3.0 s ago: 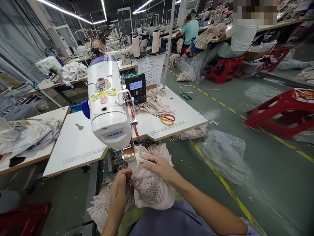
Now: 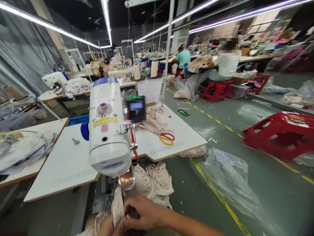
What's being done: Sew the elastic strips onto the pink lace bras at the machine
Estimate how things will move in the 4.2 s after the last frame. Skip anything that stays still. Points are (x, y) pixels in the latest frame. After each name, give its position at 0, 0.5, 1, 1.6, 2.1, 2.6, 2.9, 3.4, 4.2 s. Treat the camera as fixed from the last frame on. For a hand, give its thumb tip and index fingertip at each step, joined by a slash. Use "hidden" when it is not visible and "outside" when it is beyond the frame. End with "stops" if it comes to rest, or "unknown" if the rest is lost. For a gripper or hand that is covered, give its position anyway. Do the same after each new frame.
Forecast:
pink lace bra: (125, 203) (123, 206) (119, 204) (124, 207) (120, 204) (121, 209) (122, 209) (120, 208) (125, 203)
right hand: (125, 228)/(123, 215) (153, 183)/(154, 182) (125, 208)/(123, 208) (135, 215)/(135, 220) (139, 212)/(136, 215) (139, 213)/(140, 217) (137, 216)/(134, 217) (137, 208)/(136, 212) (134, 208)/(135, 209)

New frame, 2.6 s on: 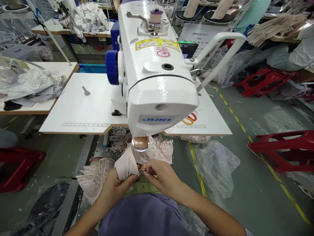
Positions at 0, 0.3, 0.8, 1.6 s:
pink lace bra: (130, 163) (131, 164) (129, 162) (135, 160)
left hand: (137, 173)/(139, 169) (136, 172)/(139, 169) (138, 168)/(139, 162) (142, 165)/(140, 166)
right hand: (147, 171)/(148, 175) (144, 172)/(142, 172) (145, 167)/(144, 169) (143, 166)/(143, 167)

